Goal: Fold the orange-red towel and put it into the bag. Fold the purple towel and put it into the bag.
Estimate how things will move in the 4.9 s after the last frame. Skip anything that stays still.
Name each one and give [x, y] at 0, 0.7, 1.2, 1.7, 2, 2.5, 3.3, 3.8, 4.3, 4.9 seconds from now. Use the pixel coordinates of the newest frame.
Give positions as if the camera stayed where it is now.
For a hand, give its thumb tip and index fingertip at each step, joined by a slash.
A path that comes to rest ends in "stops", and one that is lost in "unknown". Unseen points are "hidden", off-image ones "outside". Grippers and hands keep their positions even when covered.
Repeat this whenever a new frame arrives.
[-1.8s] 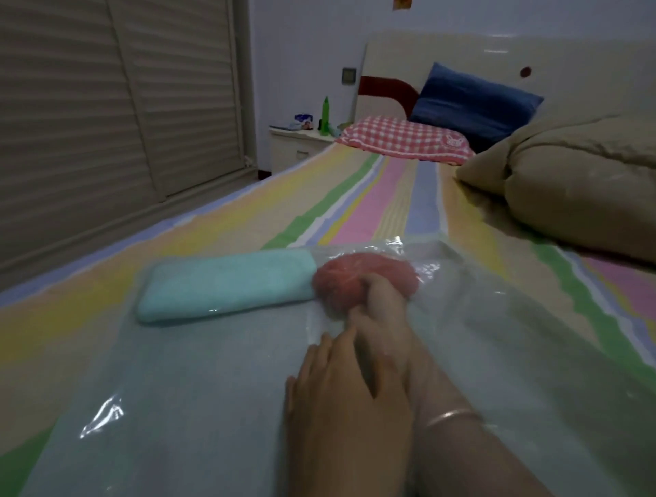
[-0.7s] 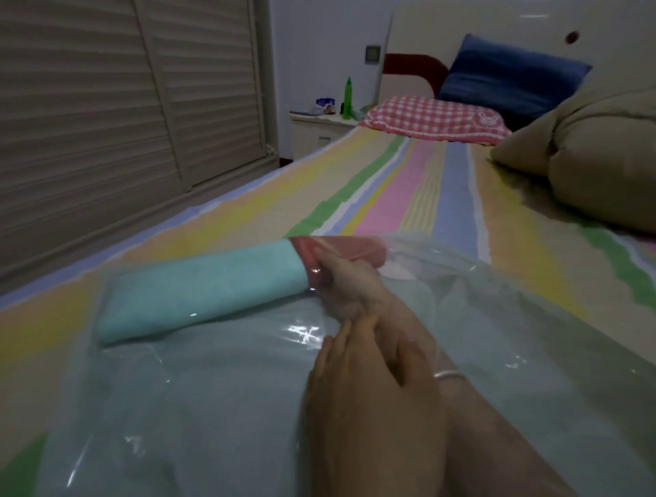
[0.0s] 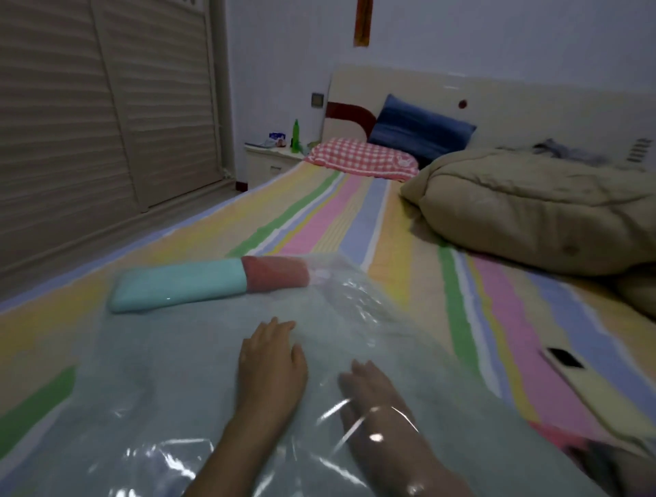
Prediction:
left hand: [296, 349]/[293, 328] outside unknown

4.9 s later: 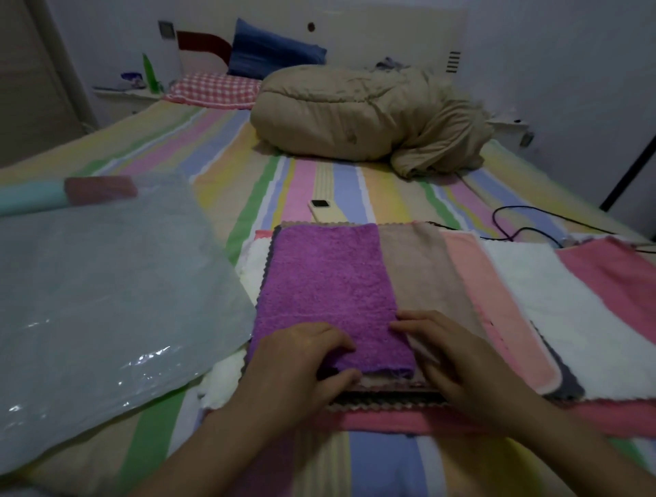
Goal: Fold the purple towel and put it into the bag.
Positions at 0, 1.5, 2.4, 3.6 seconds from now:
purple towel: [328, 295] [340, 253] [291, 243] [291, 251]
left hand: [363, 375]/[356, 351] [314, 229]/[322, 205] [269, 230]/[280, 233] [236, 250]/[238, 239]
right hand: [422, 357]/[387, 326] [358, 244]/[387, 269] [285, 280]/[286, 247] [280, 244]/[286, 246]

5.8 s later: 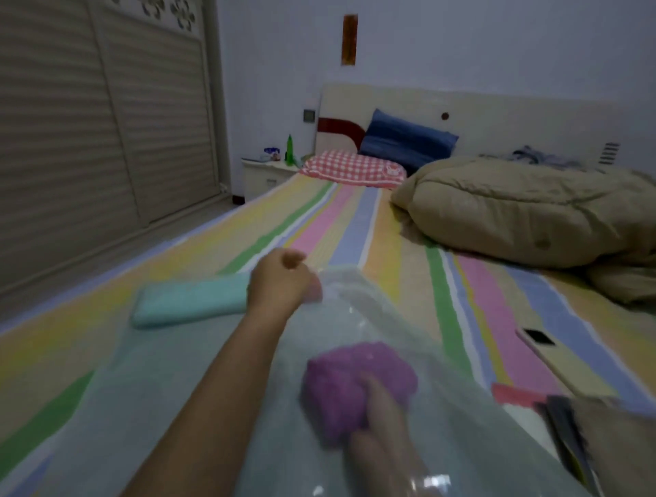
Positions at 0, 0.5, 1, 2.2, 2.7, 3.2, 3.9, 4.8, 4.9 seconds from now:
purple towel: hidden [340, 313] [330, 284] [321, 283] [322, 280] [322, 278] [319, 280] [325, 280] [326, 281]
clear plastic vacuum bag: [282, 400] [270, 355] [246, 346] [258, 352] [262, 349] [261, 348] [254, 349] [255, 380] [255, 380]
left hand: [313, 262]/[315, 259] [312, 306]/[312, 300] [309, 307]/[312, 301] [317, 315]/[318, 307] [316, 309]/[317, 301] [311, 304]/[317, 299] [313, 309]/[316, 296] [284, 320]/[258, 304] [275, 325]/[242, 310]

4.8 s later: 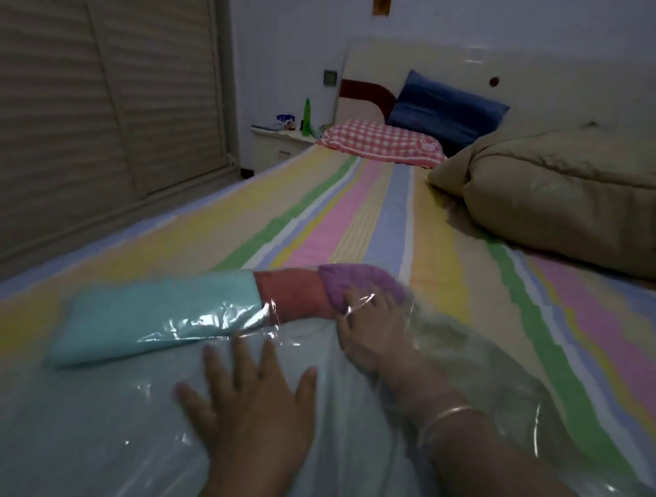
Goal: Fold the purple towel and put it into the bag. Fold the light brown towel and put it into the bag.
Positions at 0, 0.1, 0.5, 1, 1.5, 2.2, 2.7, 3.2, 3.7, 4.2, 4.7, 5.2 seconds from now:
purple towel: [361, 284] [362, 285] [387, 275] stops
left hand: [310, 359]/[269, 326] [296, 366]/[246, 334] [315, 313]/[296, 280] unknown
right hand: [340, 321]/[346, 312] [344, 324]/[350, 308] [371, 406]/[387, 394] unknown

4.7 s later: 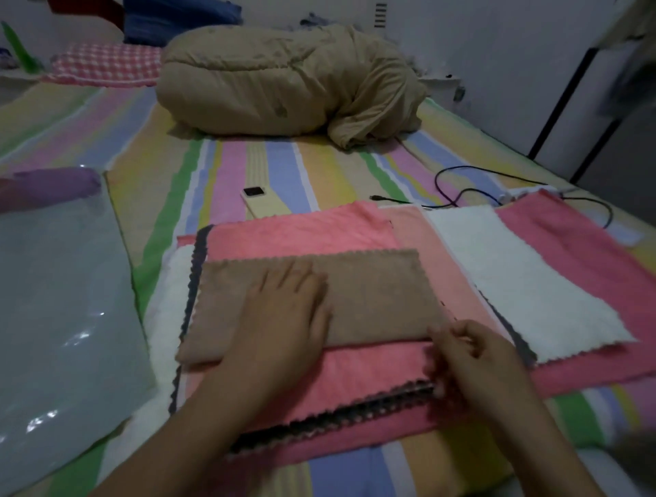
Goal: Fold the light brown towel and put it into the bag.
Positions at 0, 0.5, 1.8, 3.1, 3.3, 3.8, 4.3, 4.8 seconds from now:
light brown towel: [320, 303] [316, 305] [258, 306] [258, 280] [198, 317] outside outside outside
clear plastic vacuum bag: [56, 318] [56, 318] [56, 318] outside outside outside outside [32, 335]
left hand: [327, 300]/[324, 275] [319, 320]/[321, 287] [190, 305]/[204, 268] [23, 483]/[40, 434] outside outside outside outside
right hand: [431, 325]/[436, 345] [409, 338]/[417, 303] [291, 301]/[316, 259] [262, 308]/[280, 299] [206, 322]/[197, 351] outside outside outside

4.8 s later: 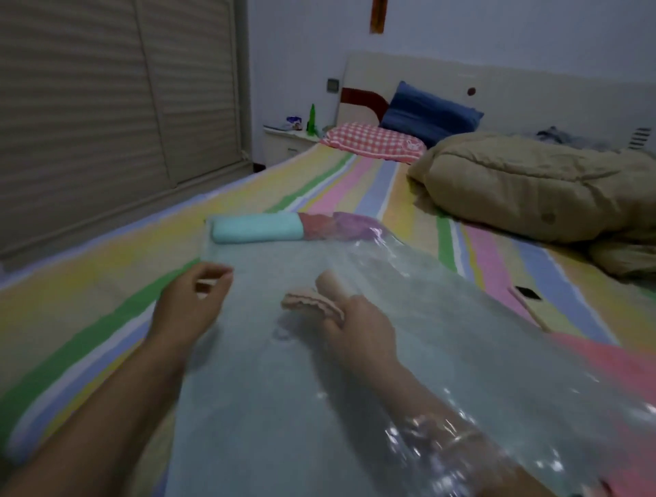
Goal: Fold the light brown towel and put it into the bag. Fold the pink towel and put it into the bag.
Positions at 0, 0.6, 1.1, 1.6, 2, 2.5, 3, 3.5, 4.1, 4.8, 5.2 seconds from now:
light brown towel: [318, 297] [250, 256] [250, 263] [256, 265] [247, 258] [246, 253] [246, 253] [246, 253] [246, 253] hidden hidden
pink towel: [620, 384] [620, 384] [620, 384] [620, 384] [620, 384] [620, 384] [620, 384] [605, 417] [553, 381] [516, 394] [519, 393]
clear plastic vacuum bag: [354, 354] [311, 300] [305, 298] [303, 297] [304, 300] [316, 348] stops
left hand: [233, 275]/[234, 277] [200, 293]/[189, 294] [201, 288]/[193, 283] [195, 294]/[194, 287] [192, 290]/[189, 286] [190, 298]/[179, 289] outside/[600, 469] outside outside/[620, 416] [545, 331]/[537, 343] [583, 349]/[574, 320]
right hand: [320, 314]/[327, 304] [243, 251]/[251, 257] [221, 286]/[233, 275] [221, 274]/[227, 252] [214, 266]/[221, 244] [311, 384]/[322, 370] outside outside outside outside outside

